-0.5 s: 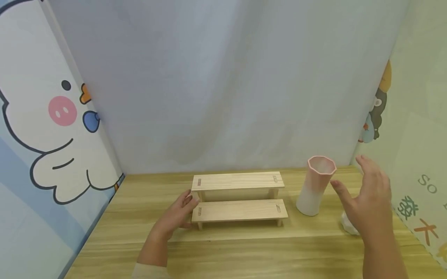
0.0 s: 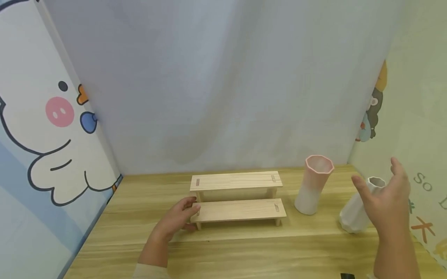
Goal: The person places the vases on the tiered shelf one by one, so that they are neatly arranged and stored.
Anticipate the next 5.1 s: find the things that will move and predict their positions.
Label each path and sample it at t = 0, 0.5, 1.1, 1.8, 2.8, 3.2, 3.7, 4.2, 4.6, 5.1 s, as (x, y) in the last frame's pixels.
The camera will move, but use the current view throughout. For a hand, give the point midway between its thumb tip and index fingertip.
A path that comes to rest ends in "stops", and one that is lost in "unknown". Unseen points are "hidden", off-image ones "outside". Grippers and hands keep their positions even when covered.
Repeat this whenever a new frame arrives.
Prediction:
white faceted vase: (360, 207) (360, 207) (362, 206) (362, 206) (349, 199) (328, 202) (304, 207) (284, 214) (264, 223) (243, 217)
right hand: (363, 164) (368, 173) (352, 182) (352, 184) (336, 176) (316, 179) (290, 186) (272, 193) (251, 201) (230, 197)

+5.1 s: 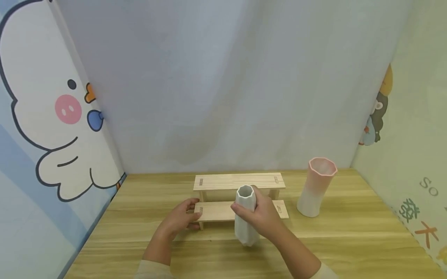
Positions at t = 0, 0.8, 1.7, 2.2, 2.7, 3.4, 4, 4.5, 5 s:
white faceted vase: (246, 216) (228, 196) (213, 185) stops
right hand: (233, 197) (215, 177) (201, 166) (199, 167) (200, 169) (201, 170) (201, 170) (200, 169) (206, 168)

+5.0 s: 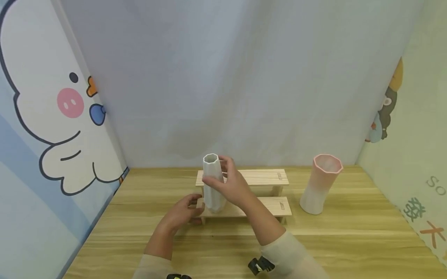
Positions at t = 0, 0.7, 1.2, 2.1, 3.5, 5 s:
right hand: (209, 165) (238, 175) (255, 178) (285, 180) (346, 174) (311, 173)

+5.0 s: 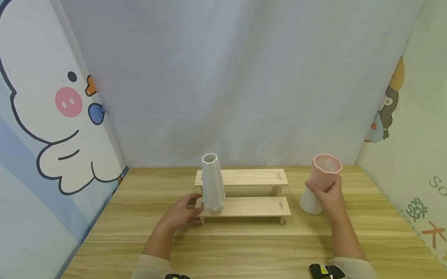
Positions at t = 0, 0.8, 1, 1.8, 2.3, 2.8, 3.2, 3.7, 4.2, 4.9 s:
pink and white vase: (320, 184) (320, 185) (323, 184) (338, 180) (337, 177) (311, 177) (292, 180) (280, 181) (272, 182) (270, 181)
right hand: (309, 173) (309, 172) (312, 171) (325, 167) (323, 164) (298, 164) (280, 168) (269, 170) (262, 172) (260, 172)

